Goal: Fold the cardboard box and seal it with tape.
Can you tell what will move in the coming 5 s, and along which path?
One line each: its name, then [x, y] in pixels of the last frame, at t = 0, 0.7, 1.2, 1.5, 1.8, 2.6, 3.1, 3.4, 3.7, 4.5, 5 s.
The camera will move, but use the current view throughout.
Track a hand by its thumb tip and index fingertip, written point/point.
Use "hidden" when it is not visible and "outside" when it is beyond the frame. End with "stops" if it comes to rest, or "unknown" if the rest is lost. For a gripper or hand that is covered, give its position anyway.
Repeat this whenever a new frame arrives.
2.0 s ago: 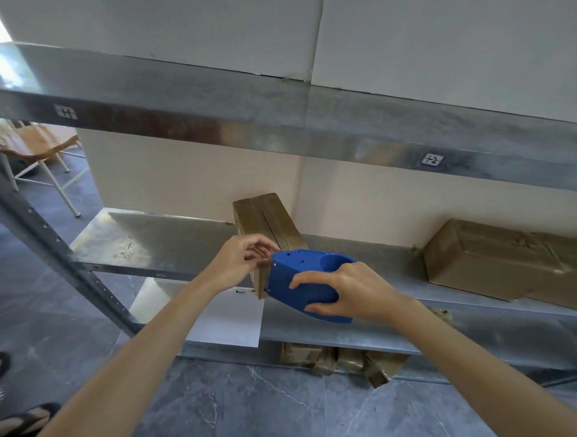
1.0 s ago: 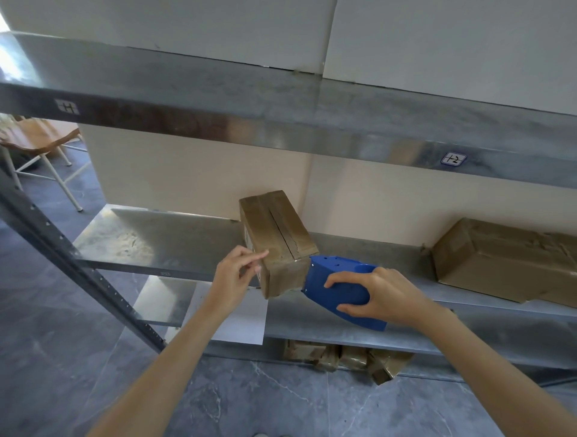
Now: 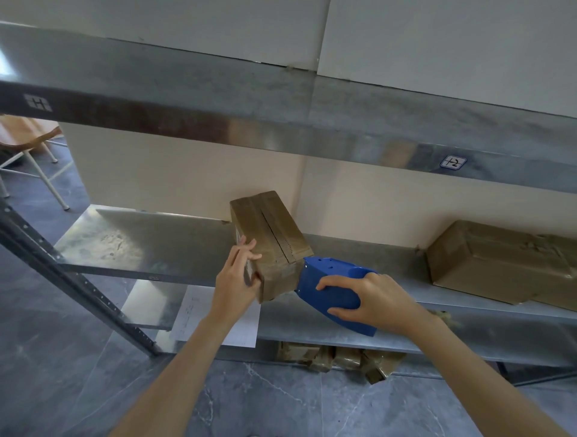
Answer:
small brown cardboard box: [271, 243] [271, 240] [264, 245] [257, 243] [258, 241] [264, 240] [261, 239] [261, 238] [257, 235] [260, 236] [261, 237]
blue tape dispenser: [337, 292] [338, 288] [319, 295] [307, 282] [310, 281] [348, 280] [327, 270] [323, 261] [322, 255] [311, 249] [327, 246]
left hand: [262, 278]/[258, 261] [276, 286]/[259, 258] [251, 284]/[246, 254] [246, 283]/[243, 246] [247, 280]/[245, 244] [249, 280]/[244, 244] [250, 278]/[243, 244] [251, 279]/[244, 243] [251, 278]/[244, 243] [251, 274]/[245, 239] [249, 269]/[245, 241]
right hand: [329, 306]/[317, 282] [332, 302]/[321, 281] [312, 311]/[300, 285] [298, 297]/[285, 276] [308, 296]/[294, 275] [341, 288]/[331, 268] [305, 275]/[298, 257] [298, 268]/[296, 247] [314, 263]/[307, 243] [300, 252]/[301, 226] [275, 267]/[278, 239]

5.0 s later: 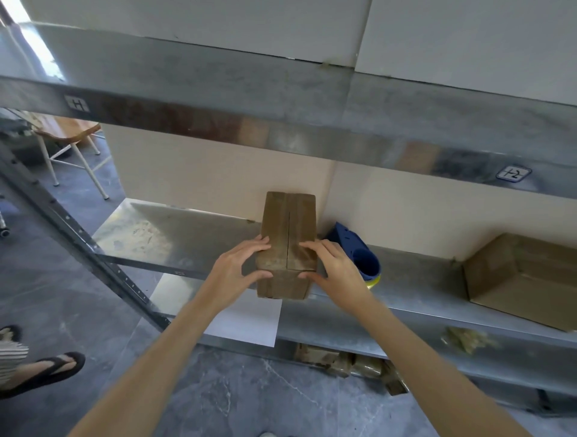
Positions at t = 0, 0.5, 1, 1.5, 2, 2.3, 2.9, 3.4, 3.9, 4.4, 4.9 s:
small brown cardboard box: [288, 244] [289, 245] [288, 246] [286, 246] [285, 244] [285, 244] [280, 244] [265, 239] [265, 251] [275, 249] [276, 246]
left hand: [272, 273]/[270, 244] [267, 261]/[269, 248] [259, 259]/[267, 250] [259, 263]/[266, 251] [261, 261]/[266, 250] [268, 260]/[265, 249] [268, 272]/[259, 245] [256, 263]/[228, 233] [242, 242]/[230, 220] [260, 231]/[250, 211] [270, 252]/[254, 222]
right hand: [300, 273]/[303, 243] [301, 260]/[304, 240] [311, 259]/[305, 244] [318, 271]/[307, 245] [312, 260]/[308, 243] [298, 263]/[307, 240] [301, 261]/[299, 245] [274, 273]/[267, 258] [301, 252]/[308, 240] [294, 240]/[300, 222] [293, 238]/[299, 221]

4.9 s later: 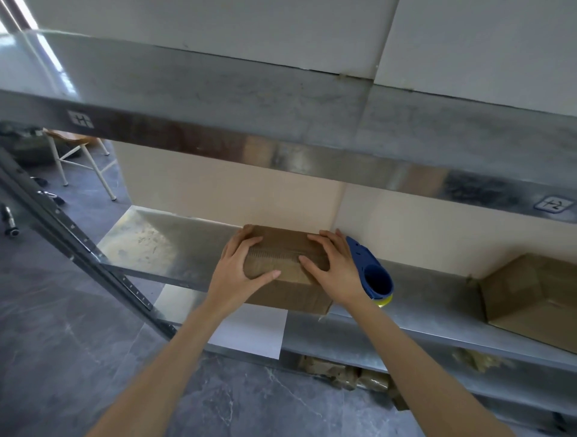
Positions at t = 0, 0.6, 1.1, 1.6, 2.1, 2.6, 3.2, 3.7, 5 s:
blue tape dispenser: [371, 272] [371, 272] [371, 272] [358, 273] [359, 272] [366, 269] [353, 263] [317, 330] [356, 357]
left hand: [279, 271]/[263, 237] [269, 258]/[251, 241] [277, 265]/[265, 235] [264, 268]/[248, 238] [264, 266]/[248, 239] [263, 269]/[251, 244] [270, 263]/[268, 244] [271, 289]/[292, 279] [244, 301]/[245, 303]
right hand: [302, 255]/[309, 236] [313, 283]/[316, 258] [325, 274]/[324, 255] [348, 279]/[354, 252] [348, 278]/[352, 240] [353, 273]/[350, 257] [339, 269]/[340, 246] [314, 342]/[294, 312] [354, 370]/[332, 337]

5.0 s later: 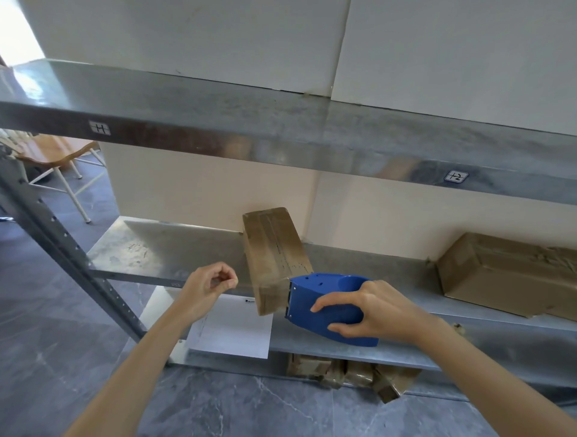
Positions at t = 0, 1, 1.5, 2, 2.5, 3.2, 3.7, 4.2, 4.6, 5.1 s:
small brown cardboard box: [275, 259] [275, 259] [278, 252] [278, 251] [277, 250] [277, 246] [266, 246] [268, 243] [272, 243] [272, 245]
blue tape dispenser: [331, 307] [339, 299] [337, 297] [338, 291] [339, 290] [340, 285] [304, 286] [303, 281] [338, 282] [345, 290]
left hand: [235, 284]/[236, 285] [247, 286]/[238, 282] [251, 280]/[259, 254] [260, 273]/[262, 260] [263, 275]/[264, 262] [283, 289]/[270, 254] [244, 282]/[245, 248] [250, 279]/[252, 243] [255, 277]/[252, 243] [257, 277]/[254, 244]
right hand: [331, 319]/[312, 299] [333, 310]/[317, 291] [333, 308]/[318, 287] [334, 301]/[319, 282] [334, 300]/[320, 281] [334, 294]/[320, 277] [299, 298]/[285, 281] [302, 293]/[288, 278] [337, 294]/[321, 275] [345, 304]/[330, 286]

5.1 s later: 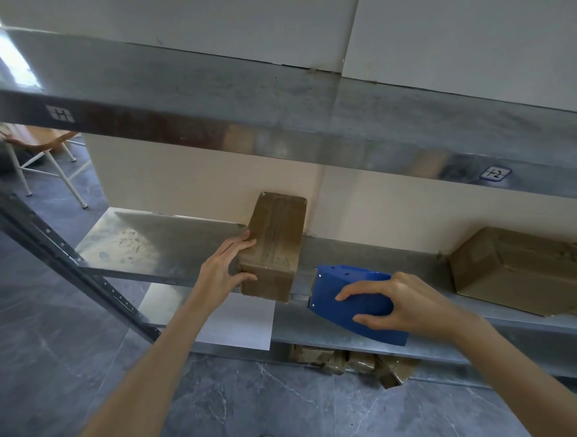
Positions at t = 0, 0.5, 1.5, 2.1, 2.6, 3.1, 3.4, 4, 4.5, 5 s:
blue tape dispenser: [356, 302] [353, 297] [348, 264] [346, 258] [356, 257] stops
left hand: [257, 277]/[254, 241] [258, 279]/[253, 240] [263, 278]/[257, 242] [266, 280]/[258, 243] [271, 282]/[259, 246] [266, 276]/[261, 247] [268, 266]/[264, 248] [247, 262]/[261, 247] stops
right hand: [354, 315]/[339, 296] [346, 304]/[334, 286] [339, 271]/[334, 250] [342, 264]/[345, 233] [294, 285]/[300, 240] [292, 276]/[302, 244] [282, 268]/[299, 247] [305, 262]/[300, 247] stops

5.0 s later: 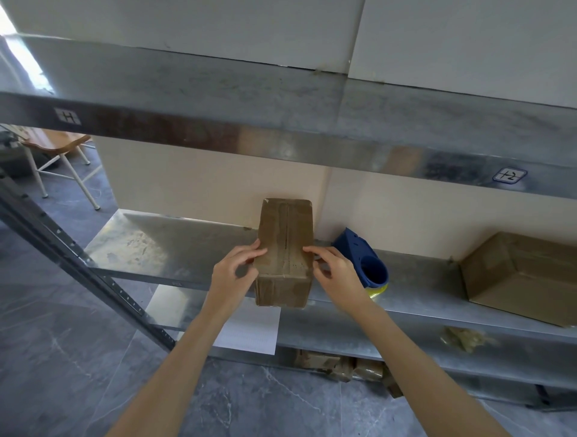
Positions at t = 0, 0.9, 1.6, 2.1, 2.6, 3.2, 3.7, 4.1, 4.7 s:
small brown cardboard box: [285, 252] [282, 252] [270, 251] [274, 260] [281, 261] stops
left hand: [254, 265]/[265, 250] [270, 281]/[263, 250] [258, 273]/[227, 244] [249, 248]/[233, 222] [268, 239]/[260, 220] [262, 238]/[260, 221] [273, 249]/[269, 226] [274, 251]/[273, 229] [272, 245]/[265, 219]
right hand: [314, 264]/[305, 248] [302, 283]/[302, 248] [279, 269]/[275, 245] [308, 254]/[313, 242] [296, 243]/[302, 221] [301, 241]/[303, 226] [290, 252]/[290, 232] [290, 254]/[285, 230] [292, 245]/[300, 216]

